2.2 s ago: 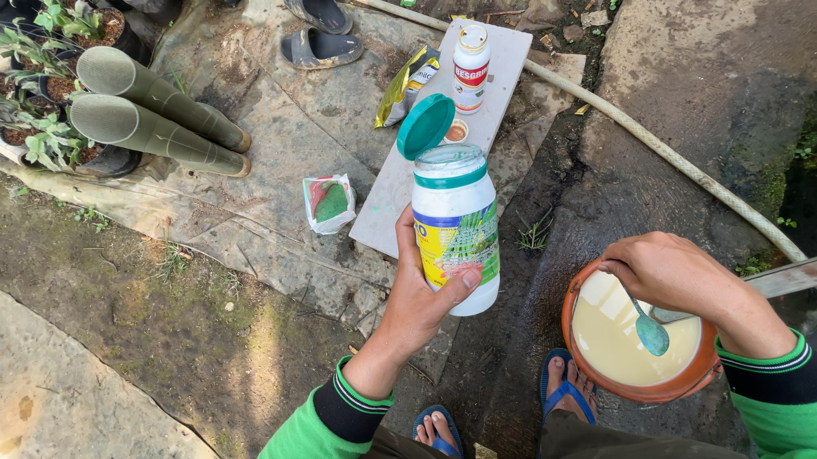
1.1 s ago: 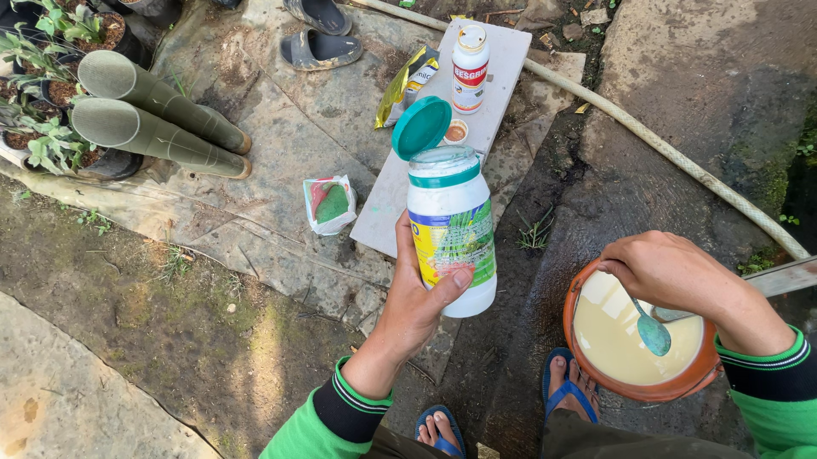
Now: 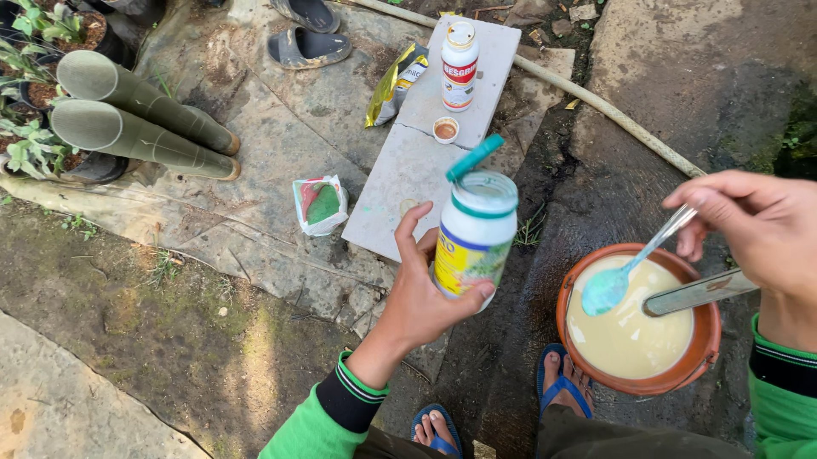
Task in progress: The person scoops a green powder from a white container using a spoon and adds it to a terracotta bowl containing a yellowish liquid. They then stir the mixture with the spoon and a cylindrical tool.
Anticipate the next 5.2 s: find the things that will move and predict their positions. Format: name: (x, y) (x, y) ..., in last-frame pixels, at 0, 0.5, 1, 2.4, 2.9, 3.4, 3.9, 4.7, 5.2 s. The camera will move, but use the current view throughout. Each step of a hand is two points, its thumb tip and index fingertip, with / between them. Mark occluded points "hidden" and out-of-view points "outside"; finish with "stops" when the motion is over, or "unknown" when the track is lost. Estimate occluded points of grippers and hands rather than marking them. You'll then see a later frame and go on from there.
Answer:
white container with teal flip lid: (475, 240) (503, 268) (493, 267) (589, 244) (604, 265) (606, 277) (592, 278) (585, 278) (581, 276)
metal spoon: (634, 263) (676, 241) (557, 307) (663, 265) (685, 298) (689, 318) (708, 335) (699, 350) (722, 345)
left hand: (489, 292)/(430, 207) (502, 310)/(501, 253) (488, 299)/(480, 275) (565, 263)/(631, 238) (588, 279)/(650, 267) (591, 293)/(655, 287) (579, 292)/(641, 283) (567, 291)/(629, 279) (563, 293)/(624, 275)
right hand: (692, 192)/(673, 201) outside/(786, 209) (647, 383)/(655, 355) (716, 261)/(692, 263) (764, 307)/(739, 308) (767, 329)/(745, 330) (805, 360)/(778, 354) (773, 389)/(755, 376) (800, 384)/(781, 371)

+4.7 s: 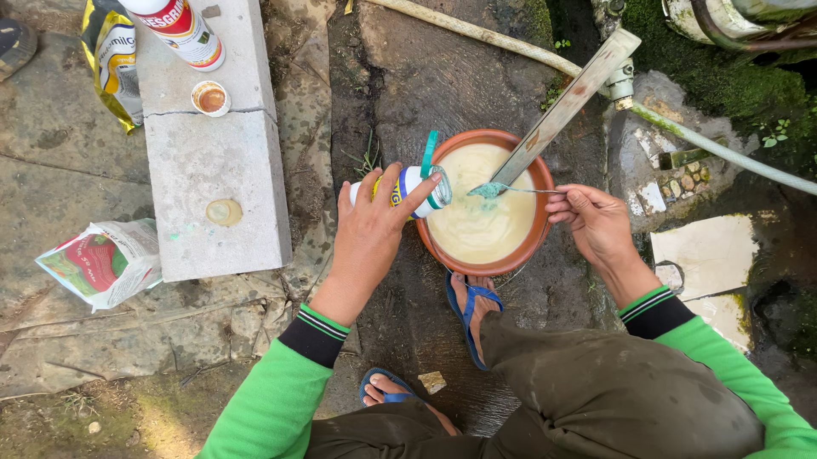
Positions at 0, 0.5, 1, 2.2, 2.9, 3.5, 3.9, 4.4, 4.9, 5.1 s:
white container with teal flip lid: (401, 193) (397, 192) (398, 192) (401, 196) (398, 191) (415, 202) (394, 196) (418, 212) (389, 198) (395, 195)
metal spoon: (518, 190) (531, 177) (499, 188) (483, 182) (524, 185) (495, 223) (460, 204) (474, 193) (484, 185) (521, 182)
left hand: (394, 212)/(436, 174) (392, 215)/(430, 173) (391, 214)/(429, 173) (393, 216)/(437, 181) (391, 209)/(431, 171) (415, 227)/(435, 206) (391, 222)/(415, 184) (408, 238)/(446, 211) (384, 213)/(426, 184) (385, 213)/(425, 178)
right hand: (572, 193)/(559, 189) (586, 180)/(573, 176) (561, 185)/(553, 181) (533, 159)/(521, 168) (579, 187)/(568, 182) (563, 247)/(556, 236) (501, 229)/(496, 220) (459, 235)/(449, 223) (541, 160)/(530, 167) (576, 171)/(566, 170)

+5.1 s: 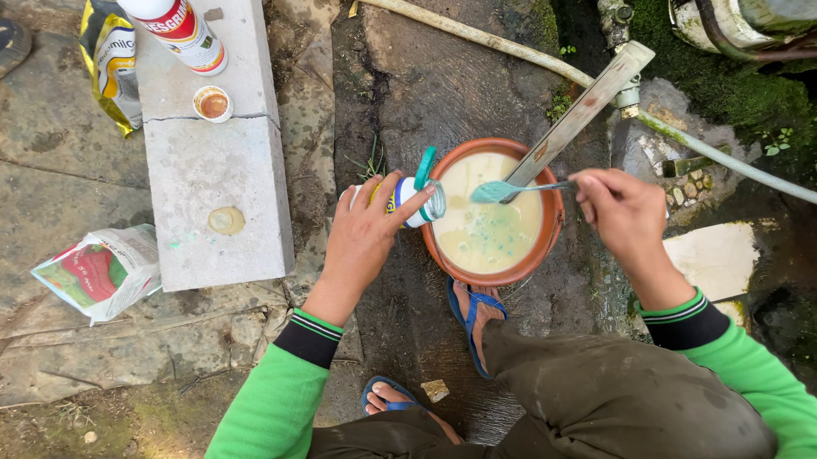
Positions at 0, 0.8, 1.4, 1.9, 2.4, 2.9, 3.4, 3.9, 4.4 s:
white container with teal flip lid: (400, 201) (400, 216) (311, 200) (147, 160) (170, 143) stops
metal spoon: (525, 189) (543, 187) (533, 173) (339, 122) (362, 126) (404, 137) (428, 138) (476, 158) (483, 171)
left hand: (388, 218)/(429, 184) (417, 240)/(391, 207) (339, 224)/(201, 191) (190, 160)/(97, 146) (170, 118)/(68, 69) (191, 61)/(130, 20) (157, 60)/(158, 64) (166, 95)/(94, 51) (239, 282)/(175, 227)
right hand: (580, 179)/(570, 177) (580, 207)/(578, 199) (583, 177)/(578, 167) (388, 92)/(379, 102) (411, 100)/(403, 108) (456, 113)/(447, 121) (484, 117)/(473, 123) (501, 172)/(495, 162) (500, 174)/(499, 168)

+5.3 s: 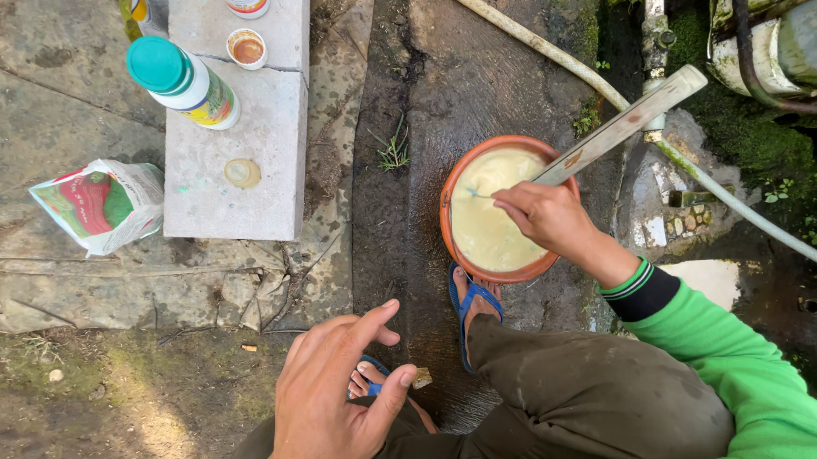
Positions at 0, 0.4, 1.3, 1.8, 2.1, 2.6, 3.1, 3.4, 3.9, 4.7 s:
metal spoon: (483, 196) (529, 236) (504, 226) (506, 158) (487, 177) (521, 222) (554, 219) (579, 234) (543, 175) (511, 254)
grey cylindrical stirring stick: (611, 134) (611, 134) (611, 134) (611, 134) (611, 134) (611, 134) (611, 134) (601, 127) (467, 193) (472, 203)
left hand: (411, 369)/(387, 304) (420, 373)/(401, 306) (425, 374)/(410, 304) (423, 369)/(407, 304) (424, 367)/(409, 301) (455, 340)/(447, 276) (649, 122)/(643, 31) (633, 134)/(630, 93) (511, 210)/(500, 174) (514, 229)/(499, 188)
right hand: (499, 207)/(499, 200) (542, 237)/(541, 230) (523, 226)/(521, 218) (521, 161)/(518, 154) (507, 186)/(504, 179) (545, 226)/(542, 217) (569, 226)/(564, 218) (595, 235)/(585, 226) (548, 170)/(544, 164) (531, 255)/(522, 250)

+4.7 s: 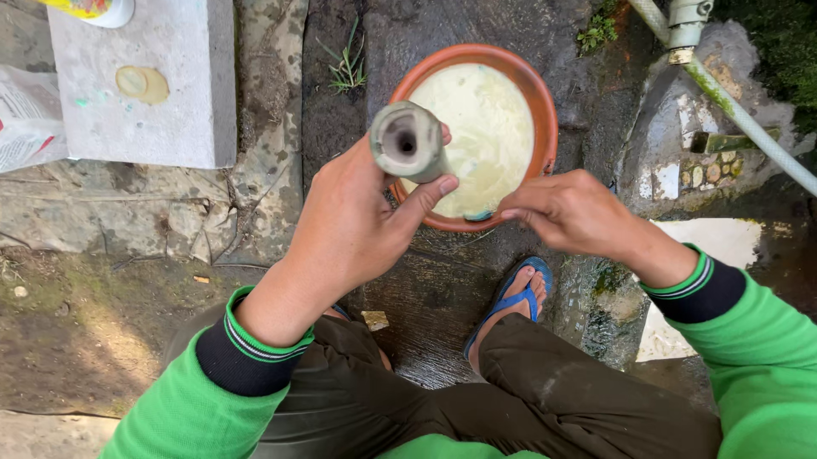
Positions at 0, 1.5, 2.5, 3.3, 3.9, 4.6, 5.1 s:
metal spoon: (492, 214) (513, 194) (485, 199) (492, 186) (516, 127) (519, 83) (561, 111)
grey cylindrical stirring stick: (416, 150) (440, 152) (453, 155) (455, 156) (446, 156) (439, 141) (530, 131)
left hand: (449, 187)/(435, 133) (461, 188)/(442, 128) (455, 194)/(450, 126) (461, 194)/(454, 129) (463, 190)/(453, 134) (470, 173)/(454, 128) (554, 163)/(547, 107)
right hand: (514, 217)/(505, 211) (539, 196)/(522, 184) (513, 197)/(501, 192) (517, 188)/(507, 182) (556, 128)/(547, 123) (550, 84)/(546, 79) (584, 113)/(579, 108)

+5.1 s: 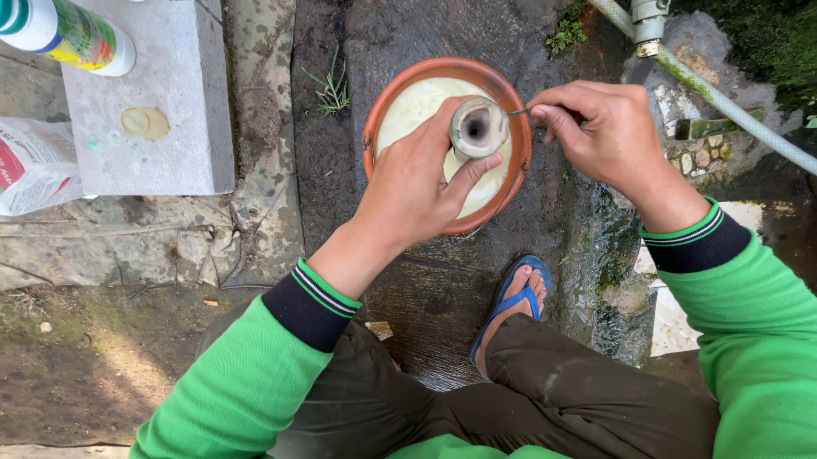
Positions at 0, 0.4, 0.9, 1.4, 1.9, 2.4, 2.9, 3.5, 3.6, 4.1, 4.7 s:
metal spoon: (517, 112) (515, 123) (511, 131) (509, 162) (505, 155) (509, 160) (504, 158) (504, 157) (502, 155) (504, 153) (503, 141)
grey cylindrical stirring stick: (476, 131) (474, 146) (469, 103) (488, 139) (451, 93) (481, 134) (438, 95) (463, 129) (457, 112) (454, 123) (428, 93)
left hand: (499, 158)/(484, 107) (473, 175)/(473, 121) (492, 126)/(478, 82) (495, 176)/(487, 121) (475, 118)/(454, 70) (495, 172)/(478, 114) (467, 122)/(444, 72) (472, 162)/(461, 111) (473, 137)/(454, 79) (487, 151)/(463, 86) (455, 115)/(430, 73)
right hand: (538, 112)/(533, 107) (532, 121)/(529, 116) (534, 130)/(530, 121) (530, 158)/(522, 145) (527, 154)/(518, 143) (527, 157)/(520, 145) (524, 153)/(515, 144) (522, 155)/(514, 143) (522, 154)/(514, 142) (525, 148)/(517, 138) (522, 132)/(518, 122)

